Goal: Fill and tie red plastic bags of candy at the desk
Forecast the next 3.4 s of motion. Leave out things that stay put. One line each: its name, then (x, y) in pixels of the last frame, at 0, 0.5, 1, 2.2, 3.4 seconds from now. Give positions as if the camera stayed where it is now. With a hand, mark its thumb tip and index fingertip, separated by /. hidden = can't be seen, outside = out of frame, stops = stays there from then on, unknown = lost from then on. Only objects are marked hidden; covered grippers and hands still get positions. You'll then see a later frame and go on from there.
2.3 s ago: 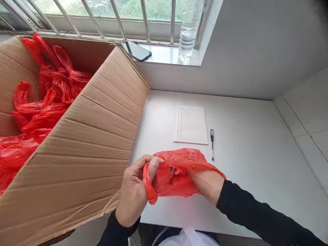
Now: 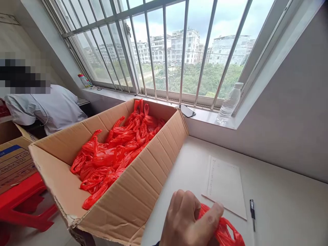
red plastic bag of candy: (220, 231) (214, 233) outside (221, 238) (213, 229)
left hand: (209, 221)/(221, 213) outside (235, 234)/outside (196, 223)/(207, 207) (206, 243)/(215, 222)

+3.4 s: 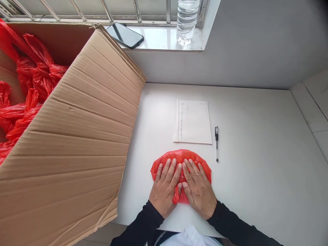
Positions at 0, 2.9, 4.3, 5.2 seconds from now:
red plastic bag of candy: (181, 171) (30, 97) hidden hidden
left hand: (177, 182)/(181, 166) (74, 99)/(72, 96) unknown

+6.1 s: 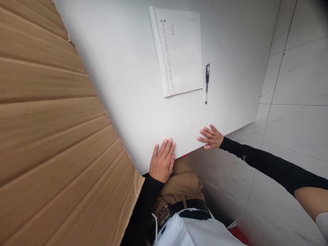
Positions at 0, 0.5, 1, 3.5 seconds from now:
left hand: (171, 157)/(176, 145) (159, 192)/(154, 201) (130, 229)/(132, 213) outside
right hand: (202, 149)/(196, 141) (201, 149)/(196, 141) (174, 193)/(178, 187) outside

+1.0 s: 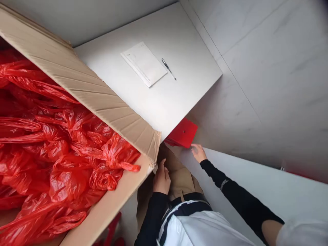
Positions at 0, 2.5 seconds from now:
left hand: (168, 169)/(165, 163) (255, 245)/(251, 241)
right hand: (190, 148)/(191, 144) outside

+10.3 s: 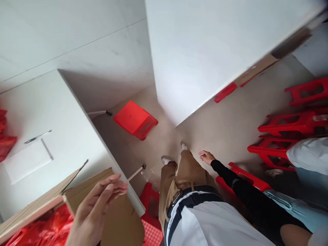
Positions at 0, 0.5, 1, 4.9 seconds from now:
bunch of red plastic bags: hidden hidden (268, 39) (170, 149)

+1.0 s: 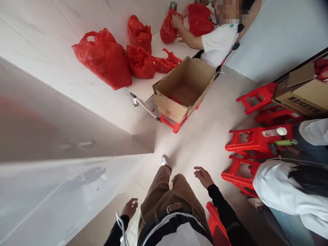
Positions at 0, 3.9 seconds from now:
bunch of red plastic bags: (177, 100) outside
right hand: (195, 169)/(194, 169) outside

